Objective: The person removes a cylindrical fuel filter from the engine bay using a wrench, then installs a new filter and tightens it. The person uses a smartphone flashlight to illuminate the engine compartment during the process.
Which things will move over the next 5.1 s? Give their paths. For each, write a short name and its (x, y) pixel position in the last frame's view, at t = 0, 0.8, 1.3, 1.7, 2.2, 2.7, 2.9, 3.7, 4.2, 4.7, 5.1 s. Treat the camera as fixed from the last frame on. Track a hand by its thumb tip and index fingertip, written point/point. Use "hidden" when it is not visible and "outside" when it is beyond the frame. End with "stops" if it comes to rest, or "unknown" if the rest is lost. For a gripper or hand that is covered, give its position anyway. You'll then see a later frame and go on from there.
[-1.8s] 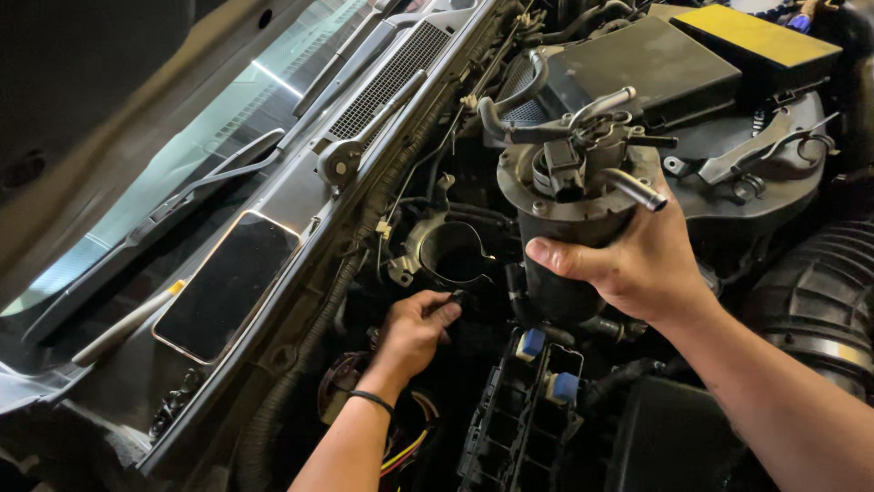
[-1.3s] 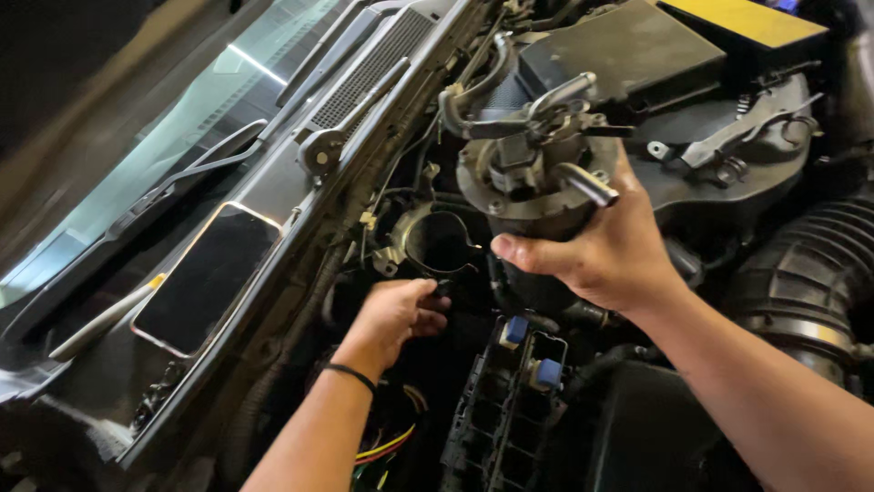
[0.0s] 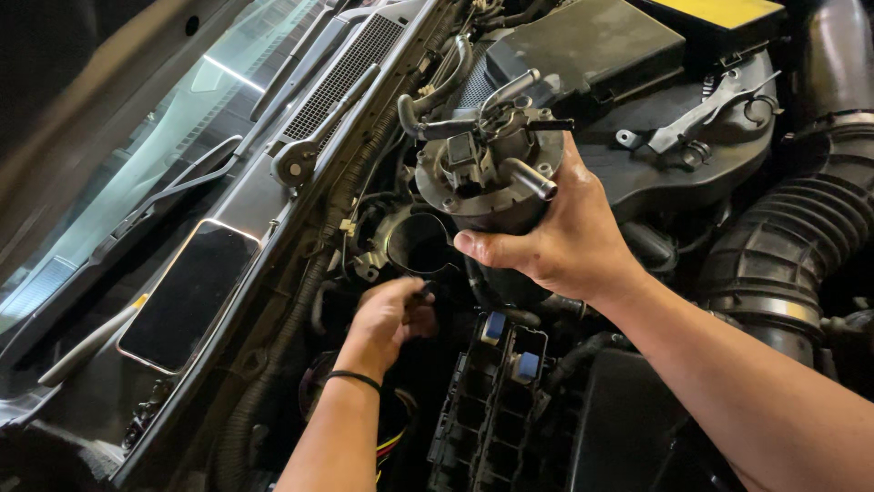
black cylindrical fuel filter: (494, 198) (493, 198) (496, 198) (549, 195) (586, 186) (579, 199) (561, 195) (500, 146) (515, 147) (514, 149) (496, 165)
left hand: (416, 281)/(422, 287) (413, 297)/(427, 284) (436, 300)/(427, 288) (441, 300)/(432, 291) (447, 290)/(437, 281) (448, 292)/(435, 281) (448, 291)/(438, 284) (448, 297)/(439, 285) (449, 300)/(440, 288) (445, 305)/(435, 292) (448, 311)/(436, 296)
right hand: (463, 243)/(497, 145) (464, 240)/(501, 143) (466, 240)/(502, 143) (516, 186)/(566, 121) (562, 156)/(593, 115) (589, 177)/(583, 131) (540, 177)/(573, 121) (480, 123)/(537, 75) (509, 122)/(528, 102) (522, 117)/(531, 118) (494, 139)/(524, 114)

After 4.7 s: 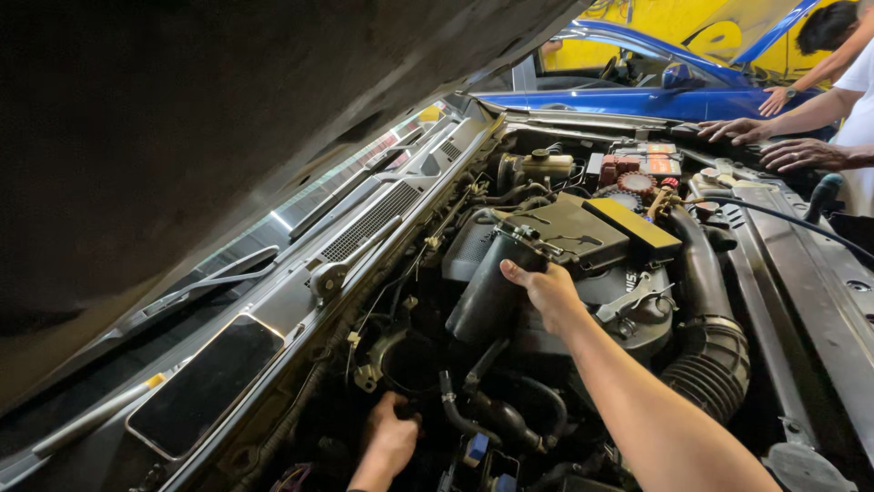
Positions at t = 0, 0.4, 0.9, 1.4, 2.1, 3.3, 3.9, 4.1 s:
black cylindrical fuel filter: (494, 284) (482, 296) (452, 306) (465, 292) (465, 296) (454, 305) (467, 309) (466, 307)
left hand: (415, 416)/(406, 402) (411, 424)/(400, 408) (381, 369)/(353, 359) (493, 293)/(444, 246) (507, 300)/(460, 264) (424, 249)/(423, 239) (431, 250)/(441, 259) (436, 249)/(446, 266)
right hand: (504, 263)/(508, 264) (485, 276)/(506, 261) (433, 319)/(474, 282) (469, 319)/(485, 287) (493, 202)/(508, 180) (496, 241)/(497, 237) (491, 283)/(501, 256) (503, 278)/(524, 240)

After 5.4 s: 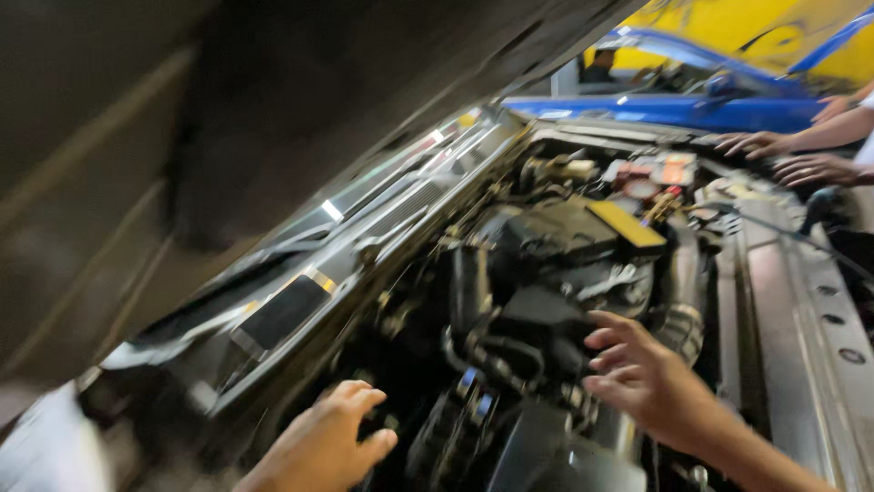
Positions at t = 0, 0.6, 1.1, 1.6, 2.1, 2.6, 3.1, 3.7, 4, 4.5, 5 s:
ratchet wrench: (396, 232) (396, 232) (396, 232) (396, 232) (396, 232) (396, 232) (399, 218) (425, 213) (500, 262) (472, 303) (434, 308)
socket extension bar: hidden hidden hidden hidden (483, 320) (501, 327) (511, 329) (518, 313) (437, 287) (383, 322) (387, 365)
left hand: (390, 435)/(379, 395) (410, 455)/(392, 437) (419, 391)/(411, 383) (325, 244)/(324, 239) (362, 237)/(344, 251) (363, 240)/(344, 245) (385, 243)/(368, 239) (388, 238)/(384, 219) (443, 286)/(429, 272) (384, 326)/(393, 339) (381, 379)/(392, 351)
right hand: (587, 384)/(593, 315) outside (546, 451)/(540, 395) (440, 323)/(439, 302) (471, 326)/(468, 311) (488, 331)/(483, 317) (497, 340)/(493, 323) (502, 315)/(502, 299) (465, 272)/(445, 282) (422, 331)/(423, 338) (438, 341)/(417, 322)

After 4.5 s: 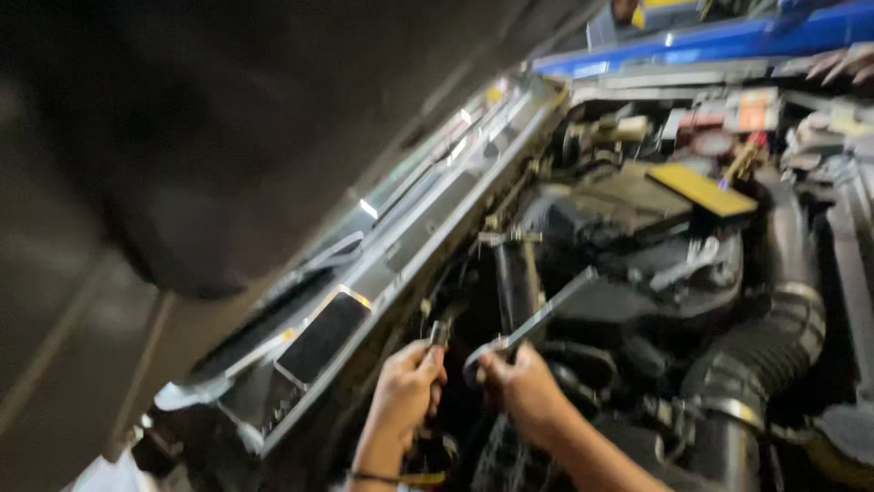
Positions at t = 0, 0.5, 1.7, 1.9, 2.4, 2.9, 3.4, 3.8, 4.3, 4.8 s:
ratchet wrench: (535, 321) (500, 337) (461, 345) (456, 341) (464, 363) (478, 361) (529, 329) (502, 322) (470, 307) (475, 304)
smartphone: (324, 336) (324, 336) (324, 336) (324, 336) (324, 336) (324, 336) (324, 336) (324, 336) (324, 336) (340, 313)
socket extension bar: (436, 344) (448, 401) (436, 423) (429, 424) (432, 463) (416, 426) (450, 393) (473, 364) (464, 354) (457, 346)
left hand: (438, 349)/(449, 361) (443, 420)/(451, 386) (434, 438)/(435, 408) (427, 443)/(433, 419) (427, 484)/(437, 445) (448, 437)/(449, 403) (417, 405)/(413, 388) (339, 371)/(330, 363) (329, 309)/(314, 285) (320, 285)/(312, 287)
right hand: (479, 351)/(481, 356) (502, 369)/(474, 343) (493, 398)/(449, 360) (483, 408)/(451, 376) (491, 485)/(476, 442) (498, 368)/(452, 379) (514, 324)/(511, 321) (486, 336)/(486, 335) (460, 318)/(459, 316) (462, 318)/(462, 311)

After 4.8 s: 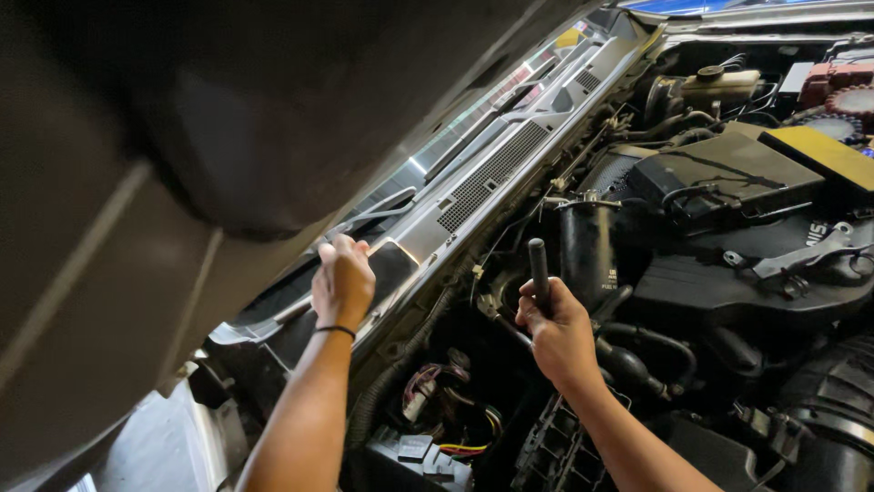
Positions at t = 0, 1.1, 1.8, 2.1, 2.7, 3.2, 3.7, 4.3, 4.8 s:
ratchet wrench: (541, 287) (523, 297) stops
smartphone: (384, 277) (415, 282) (448, 393) (438, 362) (437, 355) (436, 358) (427, 358) stops
left hand: (364, 245)/(355, 246) (420, 328)/(409, 264) (470, 385)/(446, 382) (467, 367)/(433, 348) (475, 366)/(416, 337) (470, 388)/(414, 344) (445, 379)/(407, 345) (458, 357)/(440, 360) (455, 380)/(448, 369)
right hand: (521, 300)/(521, 292) (508, 312)/(507, 307) (507, 312)/(508, 306) (506, 312)/(507, 309) (505, 317)/(505, 317) stops

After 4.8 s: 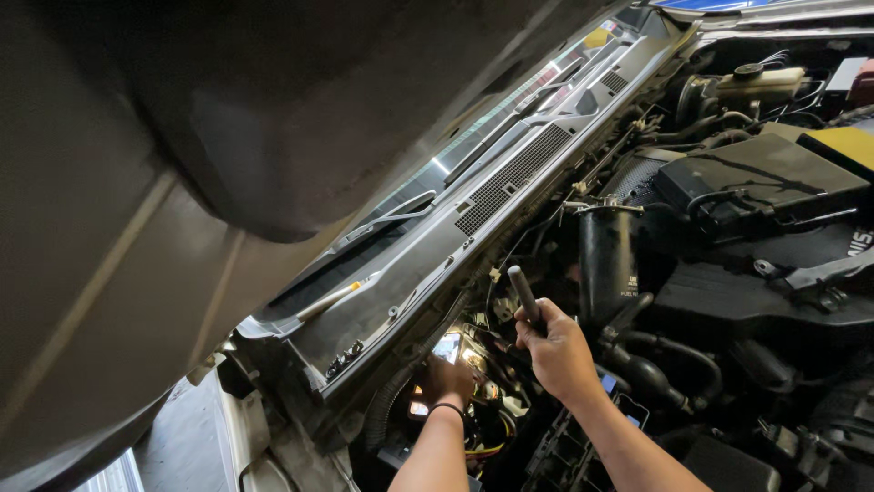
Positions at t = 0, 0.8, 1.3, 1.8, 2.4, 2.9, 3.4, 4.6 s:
smartphone: (438, 362) (445, 361) (443, 362) (432, 358) (435, 346) (443, 342) (441, 346) (438, 354)
left hand: (466, 381)/(459, 370) (461, 398)/(418, 352) (462, 398)/(415, 354) (449, 397)/(418, 376) (456, 385)/(414, 352) (468, 373)/(428, 357) (454, 377)/(425, 369) (429, 411)/(419, 408)
right hand: (517, 323)/(517, 321) (516, 322)/(515, 321) (516, 328)/(516, 326) (516, 318)/(517, 316) (510, 320)/(510, 317) (507, 323)/(510, 321) (515, 318)/(516, 319) (527, 310)/(527, 305)

